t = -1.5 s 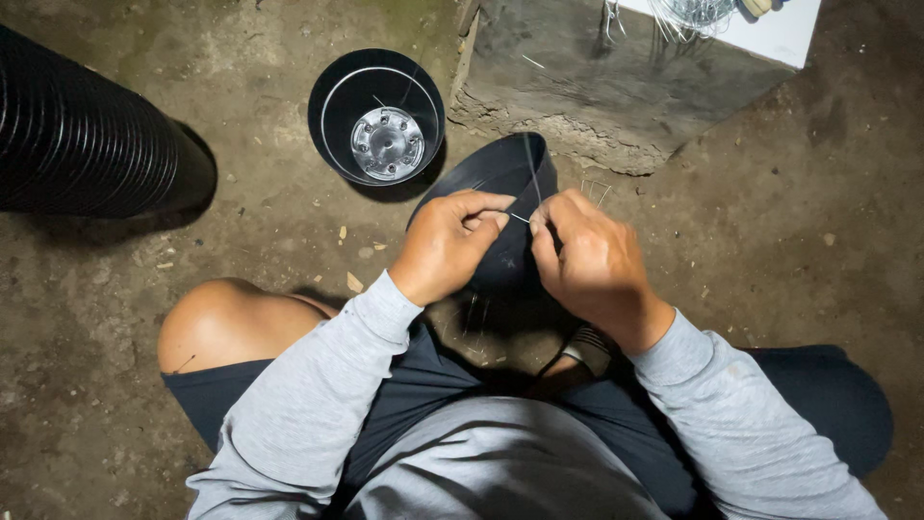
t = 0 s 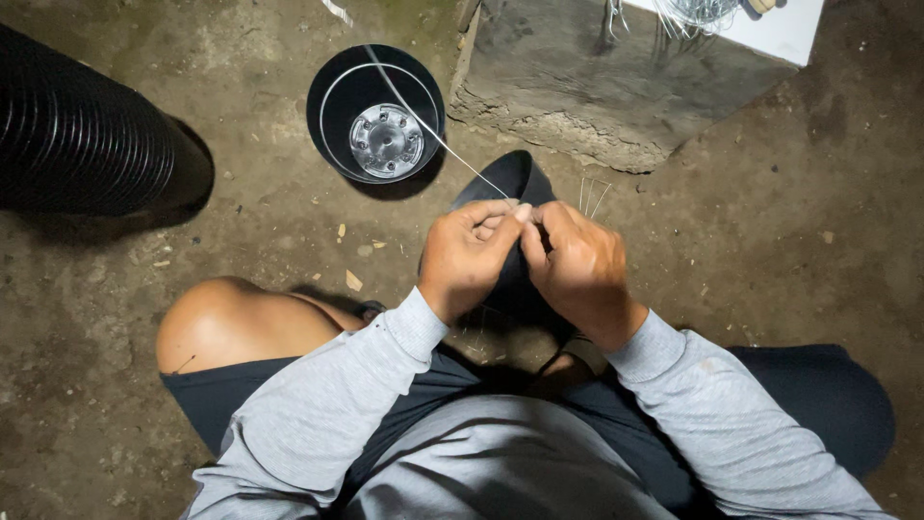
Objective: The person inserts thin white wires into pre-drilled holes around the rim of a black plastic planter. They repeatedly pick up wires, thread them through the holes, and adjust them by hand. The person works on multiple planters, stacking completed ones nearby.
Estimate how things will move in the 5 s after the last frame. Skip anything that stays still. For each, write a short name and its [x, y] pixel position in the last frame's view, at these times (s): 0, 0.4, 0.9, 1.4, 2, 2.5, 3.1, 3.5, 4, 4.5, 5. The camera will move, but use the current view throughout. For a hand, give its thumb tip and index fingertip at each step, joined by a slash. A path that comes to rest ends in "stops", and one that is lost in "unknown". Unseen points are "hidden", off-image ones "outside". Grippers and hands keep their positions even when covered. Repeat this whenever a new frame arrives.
black plastic planter: [502, 234] [498, 242] [493, 237] [501, 244] [508, 225] [510, 251] [501, 224] [498, 234] [503, 247] [503, 268] [504, 271]
thin white wire hanger: [430, 130] [427, 127] [516, 146] [525, 168] [503, 128] [514, 178] [489, 104] [498, 104] [511, 99] [544, 97] [546, 98]
left hand: [518, 221]/[521, 215] [515, 224]/[524, 222] [529, 247]/[529, 240] [526, 250]/[529, 245] [520, 255]/[518, 252] [527, 240]/[521, 228] [518, 223]/[520, 224] [516, 227]/[515, 225] [519, 234]/[518, 226] [529, 239]/[526, 230] [529, 235]/[524, 227]
right hand: [521, 223]/[533, 222] [529, 235]/[532, 218] [540, 261]/[540, 241] [536, 260]/[540, 247] [528, 262]/[540, 253] [538, 257]/[537, 231] [532, 245]/[536, 241] [519, 251]/[530, 249] [519, 248]/[526, 240] [535, 275]/[529, 268] [528, 277]/[526, 270]

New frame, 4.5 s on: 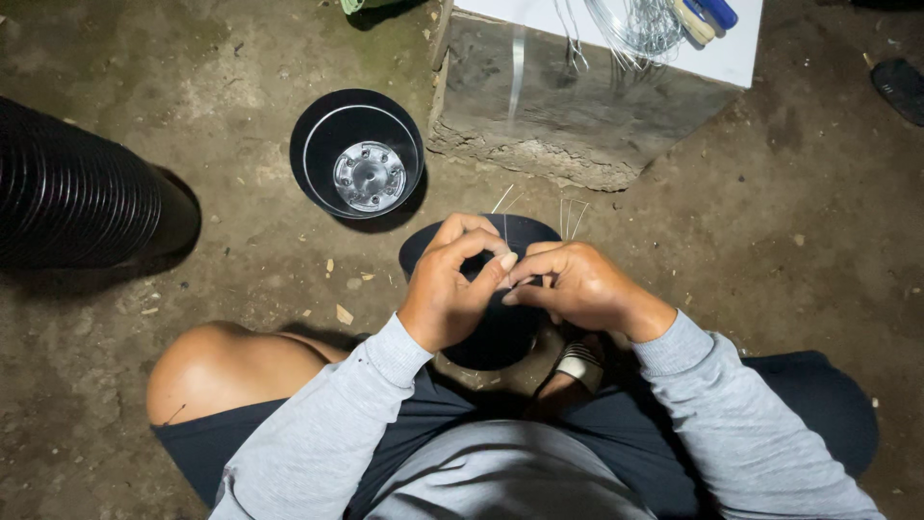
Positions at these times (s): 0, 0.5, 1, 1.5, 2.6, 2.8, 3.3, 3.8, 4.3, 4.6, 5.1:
black plastic planter: [485, 292] [485, 295] [487, 284] [488, 290] [527, 259] [521, 267] [530, 281] [525, 285] [523, 285] [521, 286] [511, 283]
thin white wire hanger: [511, 130] [513, 131] [480, 133] [473, 110] [471, 107] [448, 114] [433, 160] [429, 164] stops
left hand: [506, 263]/[504, 254] [506, 259]/[501, 251] [484, 243]/[480, 244] [440, 214]/[442, 216] [524, 292]/[528, 264] [514, 276]/[510, 253] [502, 264]/[513, 242] [500, 263]/[511, 244] [501, 263]/[512, 243] [499, 262]/[509, 236] [497, 252]/[499, 236]
right hand: [516, 297]/[510, 290] [509, 299]/[508, 292] [603, 174]/[626, 140] [631, 178]/[639, 180] [564, 194]/[571, 195] [574, 190]/[578, 183] [549, 228]/[543, 222] [538, 234]/[531, 228] [536, 233]/[531, 228] [528, 238]/[527, 234] [519, 246]/[526, 242]

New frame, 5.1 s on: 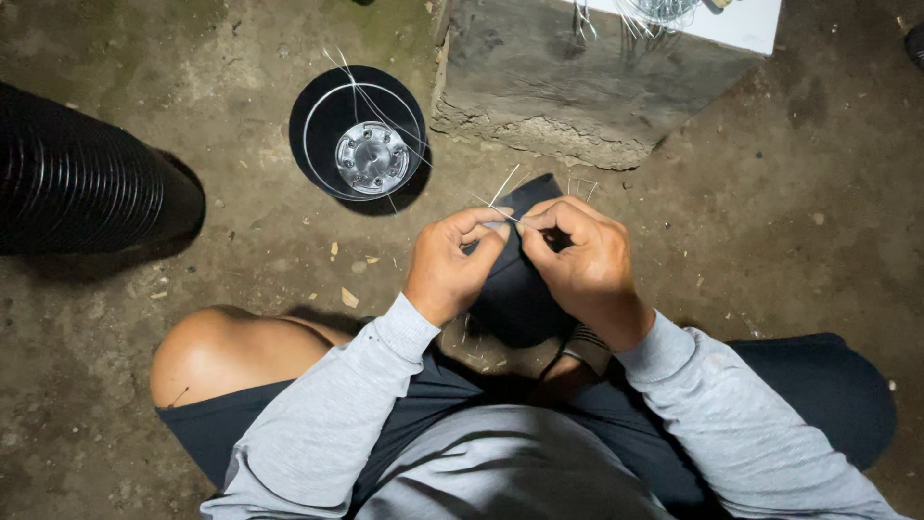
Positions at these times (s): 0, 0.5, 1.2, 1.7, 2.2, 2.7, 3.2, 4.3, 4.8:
black plastic planter: [517, 266] [502, 269] [495, 241] [493, 236] [494, 257] [477, 249] [470, 264] [454, 251] [428, 258]
thin white wire hanger: [424, 144] [427, 132] [453, 130] [436, 131] [443, 132] [443, 127] [435, 133] [389, 180] [391, 193]
left hand: [503, 234]/[505, 217] [509, 238]/[509, 232] [503, 250]/[507, 241] [502, 253]/[505, 243] [507, 245]/[506, 238] [504, 237]/[499, 238] [514, 247]/[515, 246] [321, 123]/[338, 92] [359, 156]/[376, 132]
right hand: [525, 227]/[532, 223] [530, 247]/[532, 227] [520, 255]/[530, 245] [517, 260]/[528, 236] [529, 256]/[519, 250] [523, 254]/[524, 264] [514, 257]/[523, 249] [516, 284]/[514, 278] [508, 304]/[492, 286]

